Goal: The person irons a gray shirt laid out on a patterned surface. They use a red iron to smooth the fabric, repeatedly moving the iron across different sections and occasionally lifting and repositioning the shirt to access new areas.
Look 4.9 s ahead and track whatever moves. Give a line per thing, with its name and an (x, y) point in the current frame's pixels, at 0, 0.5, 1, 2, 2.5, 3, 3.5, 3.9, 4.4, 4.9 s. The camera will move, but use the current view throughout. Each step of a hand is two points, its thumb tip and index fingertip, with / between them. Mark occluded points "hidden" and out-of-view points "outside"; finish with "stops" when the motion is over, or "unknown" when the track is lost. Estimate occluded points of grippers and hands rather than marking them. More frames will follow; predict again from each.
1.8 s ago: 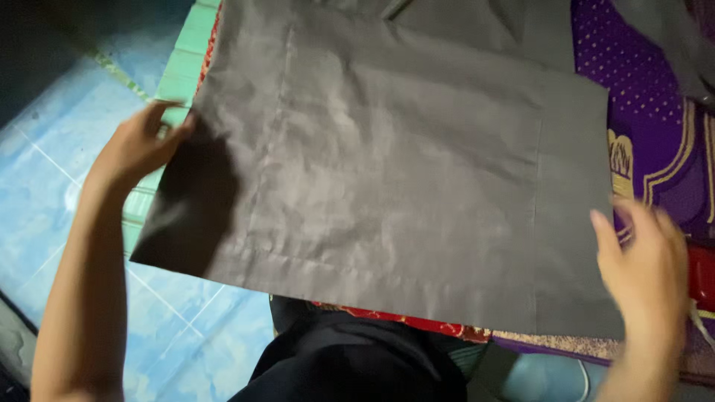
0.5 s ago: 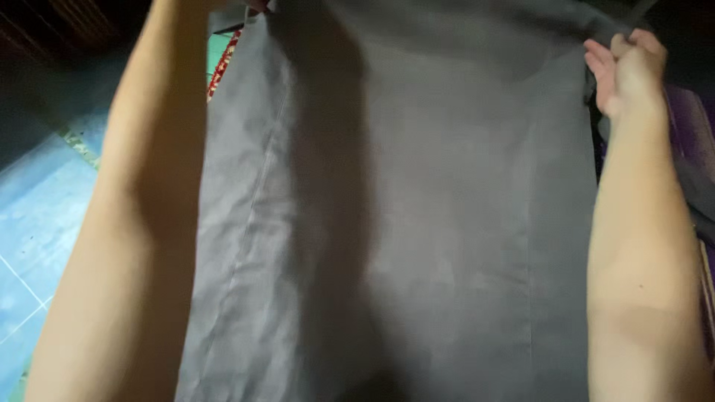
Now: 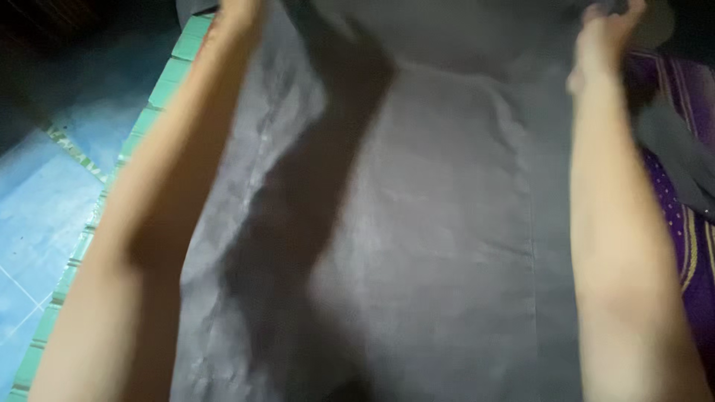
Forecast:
gray shirt: (391, 195) (360, 242) stops
red iron: outside outside outside outside outside outside (362, 356) (365, 284) (394, 210) (381, 143)
left hand: (301, 46)/(294, 33) (362, 202)/(363, 162) (205, 330)/(191, 282) outside outside (403, 401)/(422, 364) (236, 214)/(225, 185) (249, 239)/(245, 206) (254, 246)/(244, 202) (250, 260)/(233, 206)
right hand: (583, 13)/outside (447, 216)/(454, 182) (526, 389)/(552, 342) outside outside outside (322, 366)/(361, 330) (323, 269)/(371, 249) (357, 183)/(402, 170) (326, 120)/(365, 103)

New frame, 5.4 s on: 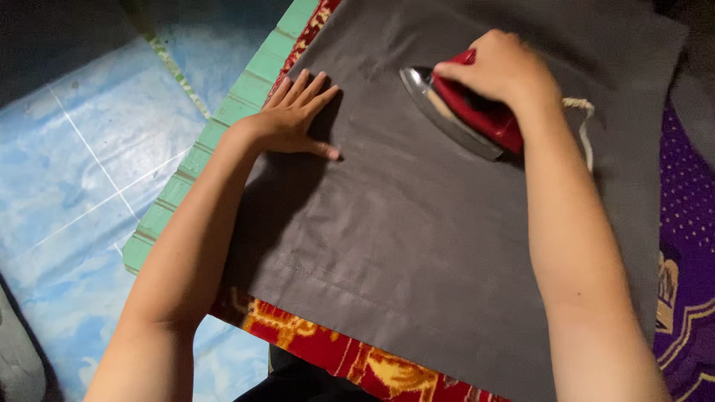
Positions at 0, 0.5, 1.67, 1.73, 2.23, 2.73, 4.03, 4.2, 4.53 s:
red iron: (469, 108) (465, 147) (461, 105) (461, 100) (467, 69) (468, 50) (500, 87) (498, 89) (505, 119)
left hand: (335, 164)/(338, 87) (342, 119)/(338, 81) (406, 160)/(391, 103) (406, 160)/(391, 104) (405, 162)/(390, 105) (405, 173)/(394, 113) (456, 62)/(450, 23) (456, 76)/(448, 37) (456, 85)/(449, 47)
right hand: (441, 71)/(475, 79) (435, 119)/(470, 124) (444, 60)/(486, 60) (444, 57)/(485, 60) (453, 19)/(493, 6) outside (511, 23)/(528, 34) (506, 29)/(539, 29) (506, 63)/(543, 64)

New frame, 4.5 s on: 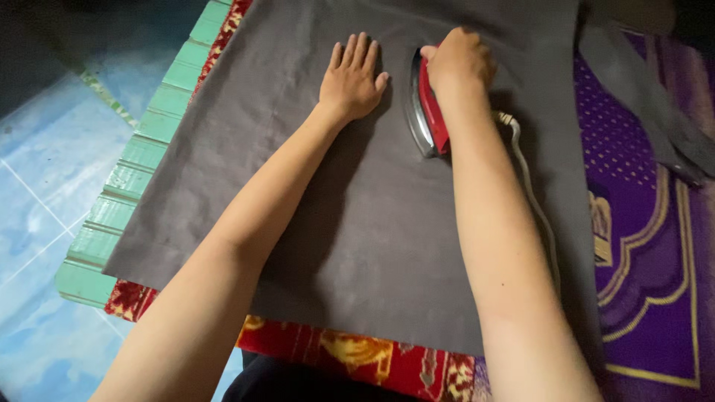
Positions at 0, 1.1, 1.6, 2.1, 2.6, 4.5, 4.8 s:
red iron: (433, 100) (463, 169) (457, 105) (463, 67) (457, 101) (351, 72) (352, 103)
left hand: (385, 74)/(372, 39) (405, 89)/(409, 61) (386, 144)/(385, 101) stops
right hand: (424, 47)/(457, 45) (453, 123)/(496, 129) (453, 56)/(486, 61) (461, 17)/(499, 9) (443, 54)/(480, 52) (327, 52)/(354, 44) (323, 93)/(352, 82)

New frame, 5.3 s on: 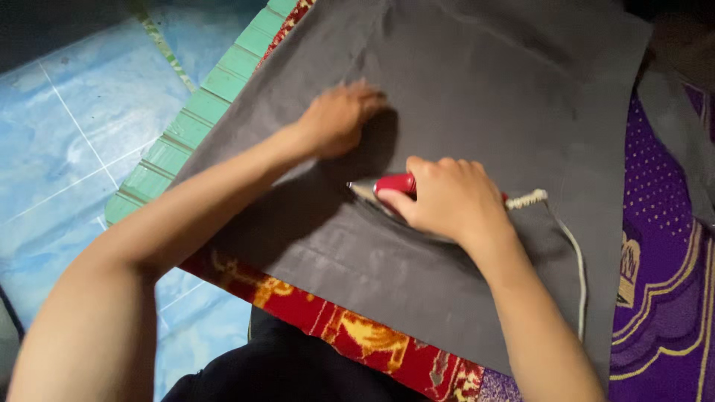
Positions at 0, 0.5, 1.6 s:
red iron: (408, 203) (430, 269) (500, 296)
left hand: (357, 121)/(385, 98) (342, 185)/(351, 144) (447, 160)/(450, 120)
right hand: (383, 197)/(421, 188) (412, 273)/(450, 259) (488, 259)/(531, 269)

